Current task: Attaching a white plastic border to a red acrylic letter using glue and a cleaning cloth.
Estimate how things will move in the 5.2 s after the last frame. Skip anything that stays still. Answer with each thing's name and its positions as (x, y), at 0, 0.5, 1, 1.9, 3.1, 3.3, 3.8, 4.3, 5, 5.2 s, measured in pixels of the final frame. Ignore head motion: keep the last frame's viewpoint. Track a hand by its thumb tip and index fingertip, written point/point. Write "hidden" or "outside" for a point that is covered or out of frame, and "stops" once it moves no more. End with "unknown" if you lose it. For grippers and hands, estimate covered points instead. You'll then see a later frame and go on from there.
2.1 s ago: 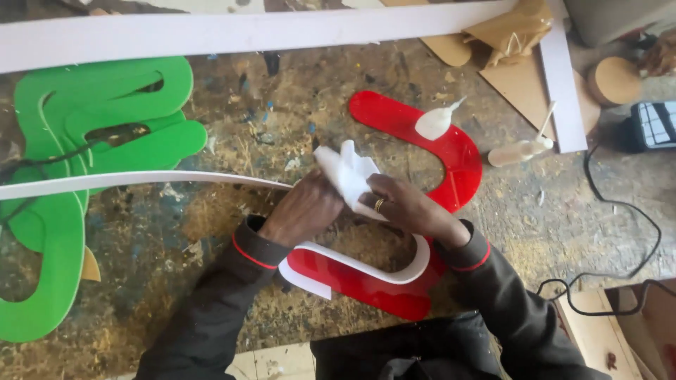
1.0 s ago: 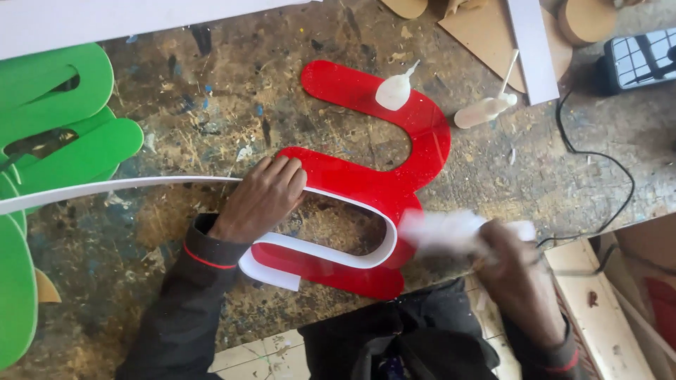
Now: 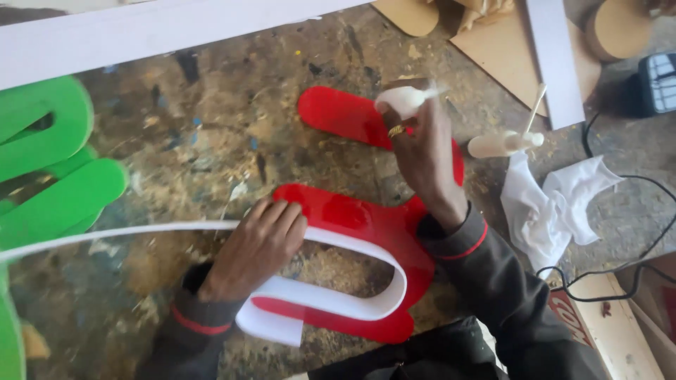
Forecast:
small white glue bottle: (401, 102) (367, 164) (367, 178) (360, 183) (377, 179) (382, 180) (359, 153) stops
left hand: (306, 232)/(297, 224) (301, 229)/(302, 226) (303, 223)/(298, 231) (298, 230)/(301, 232) (295, 233)/(298, 234) (294, 231)/(296, 233) (301, 223)/(295, 231) (302, 219)/(295, 227) stops
right hand: (377, 100)/(400, 94) (366, 168)/(366, 151) (350, 179)/(356, 182) (338, 192)/(342, 186) (353, 185)/(356, 189) (356, 187)/(362, 192) (352, 168)/(366, 137) (341, 167)/(352, 128) (333, 256)/(338, 235) (324, 254)/(325, 237)

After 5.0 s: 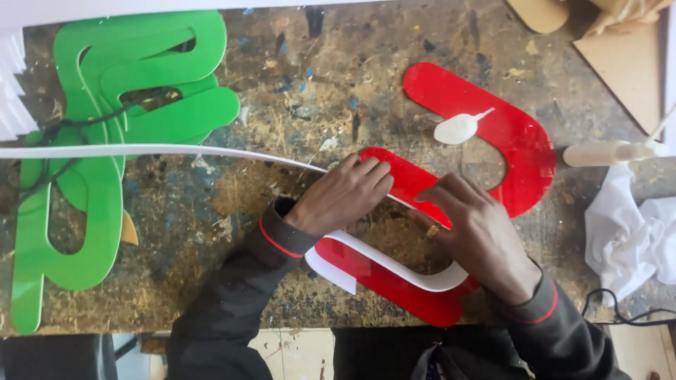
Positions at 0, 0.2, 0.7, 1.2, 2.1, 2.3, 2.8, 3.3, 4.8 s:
beige bottle with long nozzle: (604, 154) (604, 154) (604, 154) (604, 154) (604, 154) (609, 150) (497, 182) (492, 197) (623, 143)
red acrylic letter: (444, 201) (444, 201) (449, 202) (444, 198) (456, 202) stops
long white plastic border strip: (322, 171) (323, 169) (324, 173) (319, 199) (323, 198) (326, 197) (326, 196) (330, 199) (323, 199)
left hand: (381, 182)/(376, 188) (381, 182)/(372, 192) (380, 184)/(379, 180) (380, 201)/(373, 196) (381, 200)/(377, 193) (385, 201)/(383, 190) (384, 202)/(381, 191) (391, 207)/(375, 205) (380, 201)/(375, 195)
right hand: (411, 220)/(420, 201) (404, 213)/(409, 199) (459, 249)/(454, 210) (457, 243)/(451, 206) (568, 186)/(608, 212) (584, 152)/(590, 166) (485, 169)/(504, 199) (477, 180)/(511, 201) (472, 249)/(474, 236)

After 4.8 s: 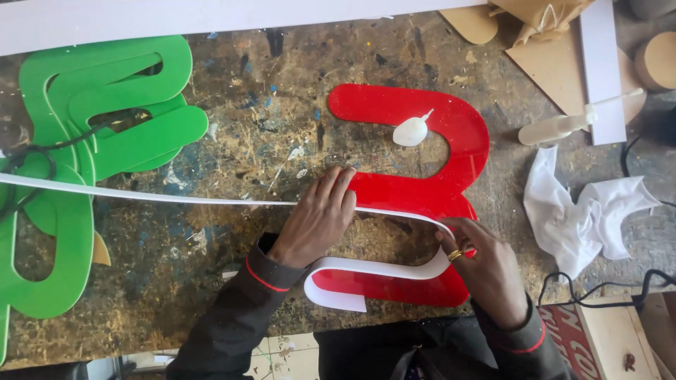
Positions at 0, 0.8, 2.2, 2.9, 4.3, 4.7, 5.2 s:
small white glue bottle: (411, 131) (411, 131) (411, 131) (411, 131) (422, 171) (433, 168) (464, 156)
red acrylic letter: (423, 196) (437, 202) (434, 191) stops
long white plastic border strip: (296, 204) (314, 220) (294, 221) (292, 219) (300, 215) stops
left hand: (350, 201)/(346, 196) (372, 216)/(364, 211) (356, 220)/(353, 205) (355, 217)/(354, 204) (357, 209)/(356, 199) (358, 211)/(352, 204) (367, 215)/(362, 199)
right hand: (440, 239)/(441, 226) (462, 241)/(471, 235) (420, 231)/(413, 232) (421, 235)/(410, 230) (410, 184)/(408, 175) (426, 177)/(421, 168) (475, 157)/(474, 153)

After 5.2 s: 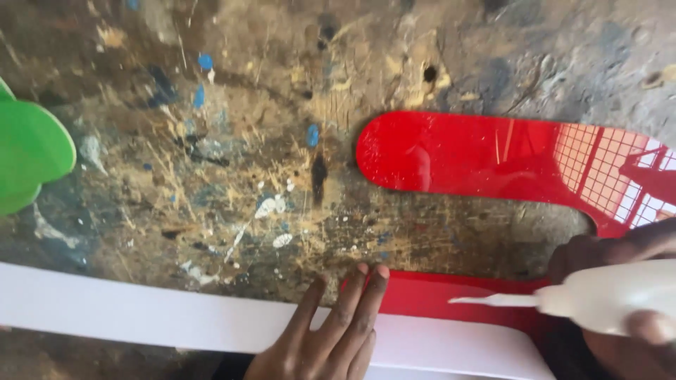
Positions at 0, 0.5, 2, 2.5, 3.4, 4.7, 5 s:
small white glue bottle: (613, 298) (479, 321) (496, 314) (547, 316) outside stops
long white plastic border strip: (280, 327) (280, 328) (277, 329) (271, 331) (248, 317) (261, 323) (263, 311)
left hand: (388, 339)/(381, 291) (381, 340)/(377, 293) (381, 336)/(365, 310) (374, 329)/(358, 308) (356, 303)/(357, 293) (364, 313)/(358, 300) (364, 311)/(359, 295)
right hand: (643, 318)/(622, 267) (370, 307)/(341, 253) (490, 335)/(466, 329) (523, 324)/(503, 300) (675, 195)/outside (443, 339)/(450, 345) (443, 325)/(450, 333)

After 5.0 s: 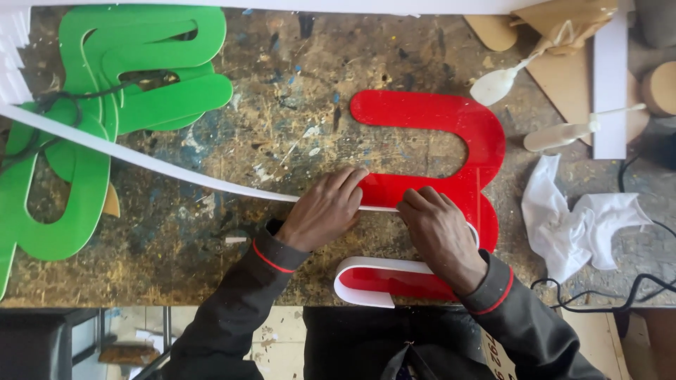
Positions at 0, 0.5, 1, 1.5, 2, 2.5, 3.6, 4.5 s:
red acrylic letter: (436, 185) (436, 185) (439, 169) (439, 159) (465, 143) stops
long white plastic border strip: (296, 198) (295, 201) (310, 225) (325, 241) (327, 241) (343, 237) (340, 210) (339, 192)
left hand: (356, 208)/(354, 189) (358, 209)/(353, 193) (372, 210)/(360, 204) (377, 210)/(368, 209) (378, 221)/(369, 205) (342, 243)/(343, 223) (312, 180)/(323, 178) (348, 216)/(357, 209)
right hand: (403, 215)/(408, 222) (450, 245)/(473, 232) (485, 187)/(473, 183) (466, 181)/(472, 150) (416, 209)/(406, 218) (421, 201)/(410, 217) (416, 202)/(399, 216) (413, 196)/(394, 214)

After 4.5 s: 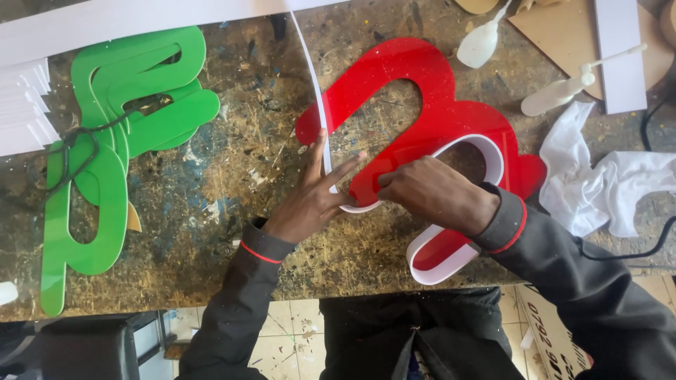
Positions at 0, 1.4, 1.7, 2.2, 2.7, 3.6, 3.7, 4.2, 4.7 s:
small white glue bottle: (478, 44) (478, 44) (478, 44) (478, 44) (478, 44) (478, 44) (478, 44) (439, 77) (391, 153)
long white plastic border strip: (333, 188) (338, 167) (337, 166) (338, 168) (341, 167) (338, 171) (338, 170) (338, 173) (343, 177)
left hand: (347, 211)/(355, 203) (356, 211)/(364, 211) (366, 215)/(366, 208) (367, 212)/(361, 207) (363, 209)/(365, 206) (364, 220)/(364, 200) (364, 219)/(364, 200) (364, 214)/(360, 199) (358, 189)/(355, 192)
right hand: (405, 184)/(389, 204) (396, 193)/(391, 203) (391, 197)/(397, 200) (393, 194)/(408, 193) (390, 196)/(408, 194) (460, 82)/(524, 20) (459, 68)/(504, 17) (435, 76)/(438, 80) (386, 168)/(388, 150)

